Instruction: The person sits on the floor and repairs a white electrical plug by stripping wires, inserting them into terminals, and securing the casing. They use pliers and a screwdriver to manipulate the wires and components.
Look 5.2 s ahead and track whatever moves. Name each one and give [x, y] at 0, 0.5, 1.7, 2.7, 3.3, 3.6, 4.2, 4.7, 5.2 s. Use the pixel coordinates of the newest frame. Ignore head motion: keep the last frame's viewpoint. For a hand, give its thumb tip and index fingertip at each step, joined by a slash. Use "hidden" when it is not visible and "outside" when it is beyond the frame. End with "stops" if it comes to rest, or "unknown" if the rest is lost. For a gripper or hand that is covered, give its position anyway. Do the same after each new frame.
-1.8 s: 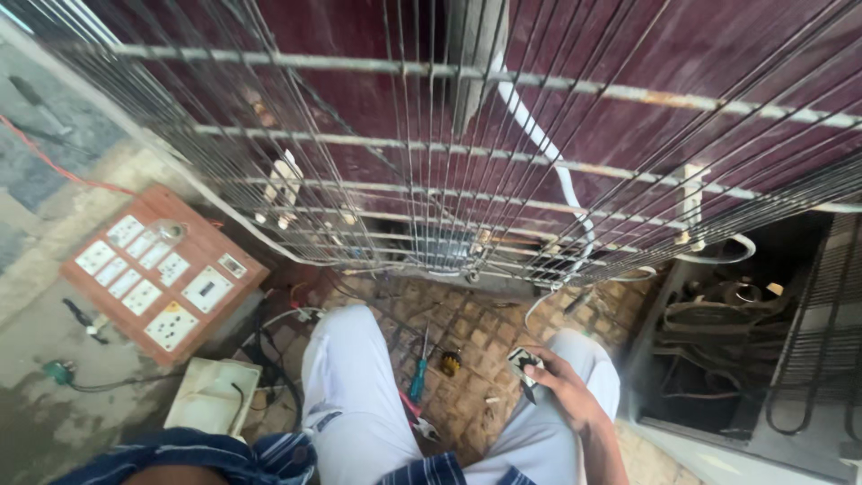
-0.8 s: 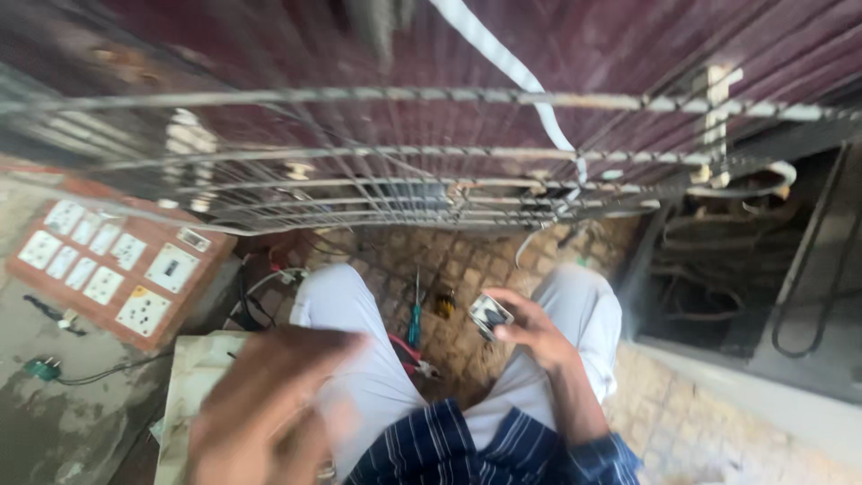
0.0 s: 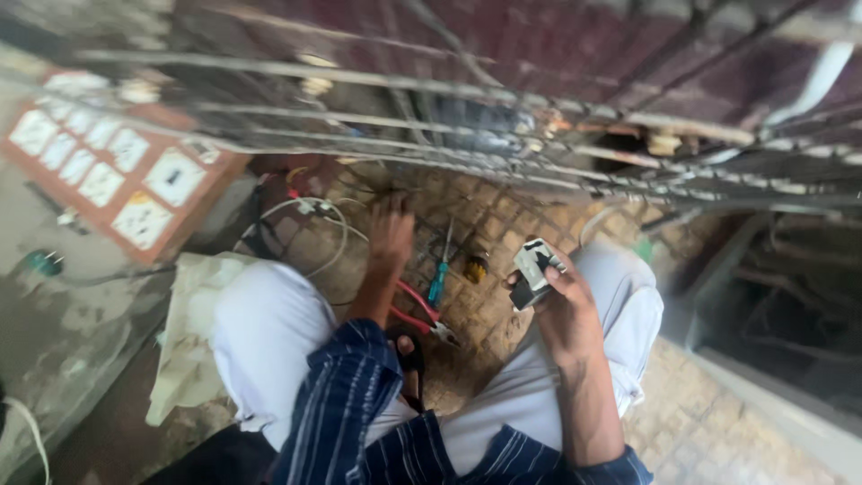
white and black plug-like relay: [535, 271] [555, 290] [539, 296] [554, 305] [539, 298] [543, 297] [547, 301] [537, 307] [548, 306]
short wire lead with bare end: hidden [435, 211] [493, 304] [540, 296] hidden hidden hidden hidden hidden
left hand: [413, 216]/[409, 201] [418, 221]/[416, 223] [477, 314]/[485, 292] [529, 303]/[528, 286] [548, 306]/[544, 292] [549, 306]/[542, 291] [543, 306]/[536, 294] [524, 309]/[519, 299] [539, 313]/[533, 300]
right hand: [551, 273]/[532, 244] [574, 291]/[555, 258] [579, 289]/[538, 265] [613, 298]/[556, 274] [588, 303]/[532, 271] [592, 305]/[538, 267] [597, 316]/[548, 270] [592, 324]/[540, 273] [602, 321]/[545, 273]

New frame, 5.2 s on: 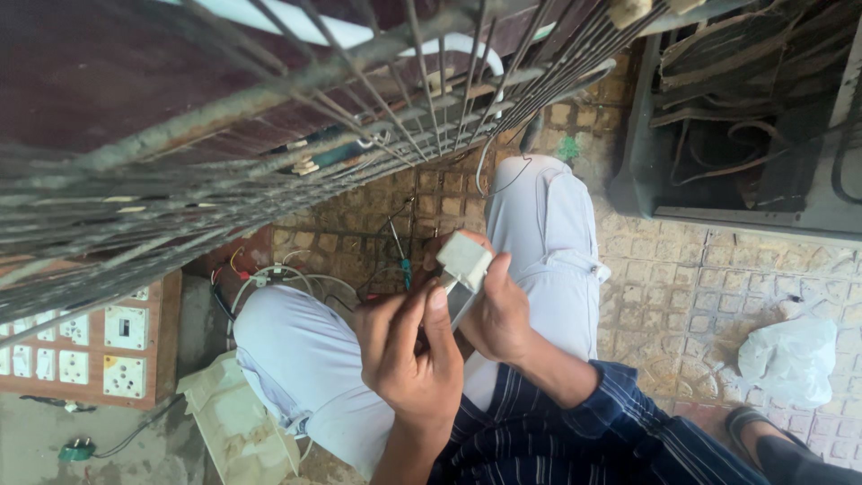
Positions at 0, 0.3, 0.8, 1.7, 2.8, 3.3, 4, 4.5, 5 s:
white and black plug-like relay: [462, 271] [465, 270] [466, 271] [480, 294] [481, 310] [386, 285] [302, 317] [313, 308] [262, 335]
left hand: [439, 291]/[429, 282] [444, 289]/[432, 282] [443, 289]/[431, 282] [450, 327]/[440, 316] [445, 330]/[433, 324] [386, 328]/[354, 284] [270, 323]/[267, 292] [271, 320]/[287, 283] [221, 343]/[241, 300]
right hand: [511, 259]/[447, 243] [512, 258]/[451, 241] [508, 266]/[453, 242] [544, 273]/[458, 256] [517, 340]/[466, 249] [371, 332]/[357, 246] [384, 214]/[388, 187] [417, 203]/[408, 191] [365, 290]/[360, 276]

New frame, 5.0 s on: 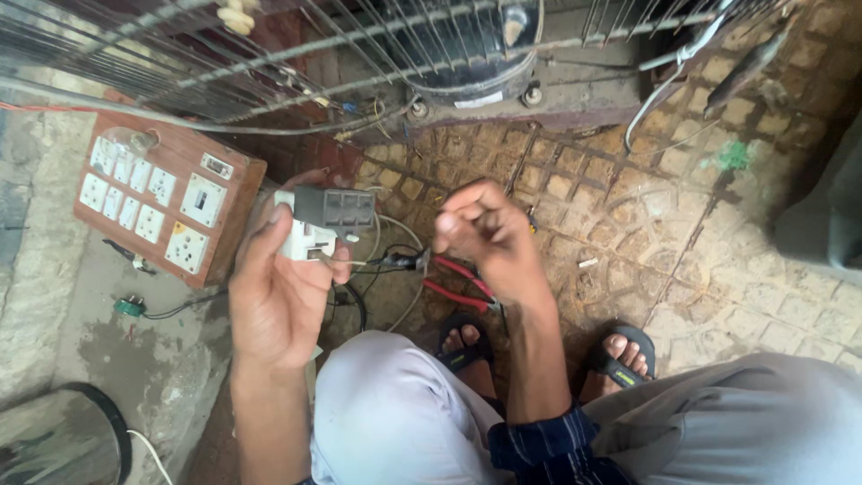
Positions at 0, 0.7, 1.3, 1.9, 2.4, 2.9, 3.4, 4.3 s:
white and black plug-like relay: [321, 221] [347, 198] [354, 201] [344, 216] [351, 214] [360, 210] [358, 212] [355, 205]
piece of black insulating tape: [400, 260] [424, 183] hidden hidden hidden hidden hidden hidden
short wire lead with bare end: [357, 263] [390, 211] hidden hidden hidden hidden hidden hidden
left hand: [276, 207]/[313, 174] [331, 221]/[319, 182] [325, 218]/[325, 178] [294, 209]/[330, 198] [309, 205]/[345, 208] [336, 201]/[356, 208] [334, 202]/[353, 207] [325, 199]/[337, 187]
right hand: [445, 226]/[444, 209] [402, 255]/[398, 236] [407, 257]/[380, 227] [387, 260]/[376, 230] [378, 244]/[374, 225] [387, 243]/[384, 220] [386, 245]/[384, 217] [393, 236]/[397, 213]

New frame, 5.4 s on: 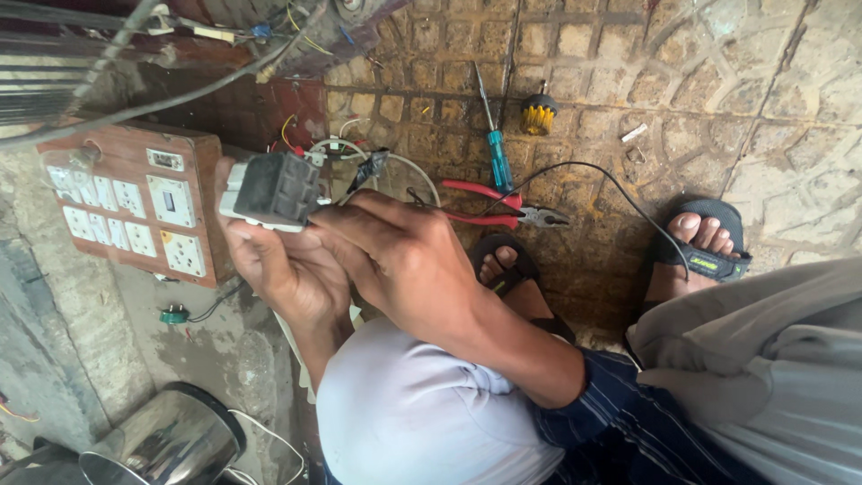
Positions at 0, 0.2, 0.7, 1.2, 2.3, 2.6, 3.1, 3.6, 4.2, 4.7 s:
white and black plug-like relay: [271, 190] [272, 188] [275, 186] [285, 177] [292, 182] [317, 175] [384, 150] [348, 152] [381, 154] [364, 164]
piece of black insulating tape: [369, 168] [370, 162] [375, 155] [382, 142] [378, 173] [387, 177] [459, 173] [409, 154] [473, 172] [581, 148]
short wire lead with bare end: [345, 197] [344, 192] [345, 188] [356, 172] [359, 190] [360, 193] [418, 180] [395, 165] [437, 177] [420, 177]
left hand: [239, 230]/[234, 172] [237, 228]/[232, 169] [239, 230]/[231, 173] [261, 229]/[249, 169] [264, 207]/[273, 175] [281, 195]/[308, 169] [368, 181]/[367, 144] [376, 174]/[334, 148] [409, 180]/[351, 150] [379, 177]/[335, 161]
right hand: [336, 246]/[321, 213] [335, 241]/[323, 206] [332, 236]/[322, 212] [347, 224]/[327, 202] [327, 216]/[316, 199] [448, 174]/[423, 159] [440, 189]/[433, 173] [442, 150]/[435, 140] [541, 141]/[507, 147] [796, 70]/[762, 19]

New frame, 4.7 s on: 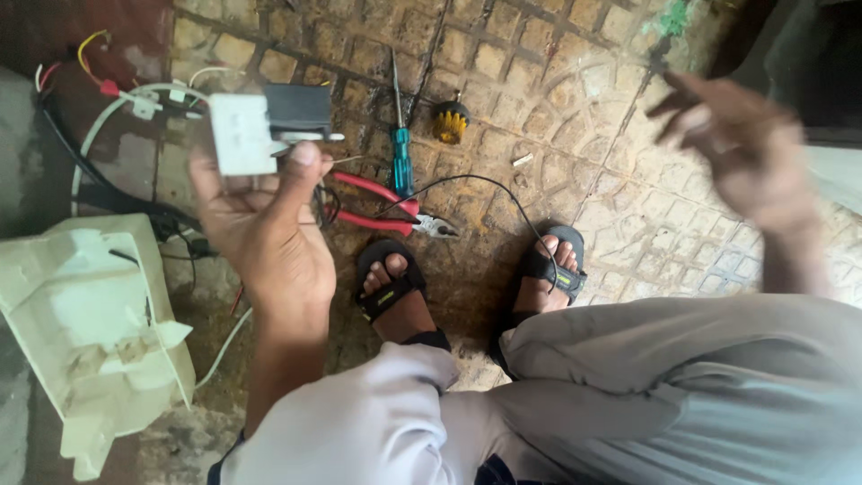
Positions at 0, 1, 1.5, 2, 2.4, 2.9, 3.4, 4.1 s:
white and black plug-like relay: [269, 125] [400, 170] [370, 135] [380, 156] [407, 194] [419, 221] [401, 222] [419, 225]
thin black wire: [496, 183] [542, 168] [486, 244] [481, 241] [493, 221] [478, 235] [497, 241] [491, 246]
piece of black insulating tape: [542, 160] [650, 158] stops
short wire lead with bare end: [346, 159] [412, 160] [448, 160] [446, 176] [460, 193] [445, 196] [425, 164] [454, 169]
left hand: [294, 148]/[217, 111] [408, 189]/[382, 159] [413, 172]/[320, 130] [423, 190]/[306, 143] [411, 214]/[387, 150] [461, 218]/[431, 173] [434, 181]/[428, 159] [459, 187]/[446, 160]
right hand: [670, 133]/[664, 87] [575, 218]/[563, 200] [520, 204]/[509, 182] [465, 181]/[461, 160] [480, 192]/[472, 180] [463, 193]/[459, 188] [493, 176]/[483, 173] [481, 175]/[476, 202]

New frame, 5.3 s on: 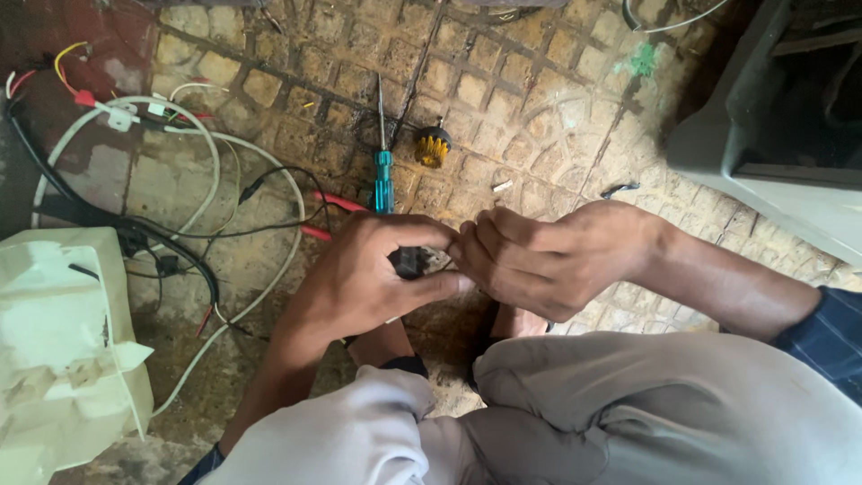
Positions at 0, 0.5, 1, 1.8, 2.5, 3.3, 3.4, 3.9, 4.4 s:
white and black plug-like relay: [408, 264] [419, 259] [408, 251] [403, 246] [419, 233] [352, 213] [344, 211] [398, 247] [406, 255]
thin black wire: hidden hidden hidden [477, 250] [481, 189] [537, 271] [545, 254] [497, 251] [485, 262]
short wire lead with bare end: [446, 264] [447, 250] [449, 235] [455, 218] hidden hidden hidden [447, 187] [455, 207]
left hand: [458, 279]/[452, 249] [459, 260]/[447, 252] [454, 245]/[444, 231] [446, 218]/[439, 208] [451, 206]/[444, 198] [361, 182]/[359, 155] [366, 169]/[365, 154] [436, 202]/[435, 184] [448, 217]/[444, 200]
right hand: [483, 249]/[457, 245] [480, 241]/[470, 234] [475, 248]/[466, 226] [489, 218]/[486, 219] [509, 177]/[500, 195] [552, 185]/[538, 203] [569, 172]/[553, 191] [493, 210]/[487, 214] [480, 211]/[476, 216]

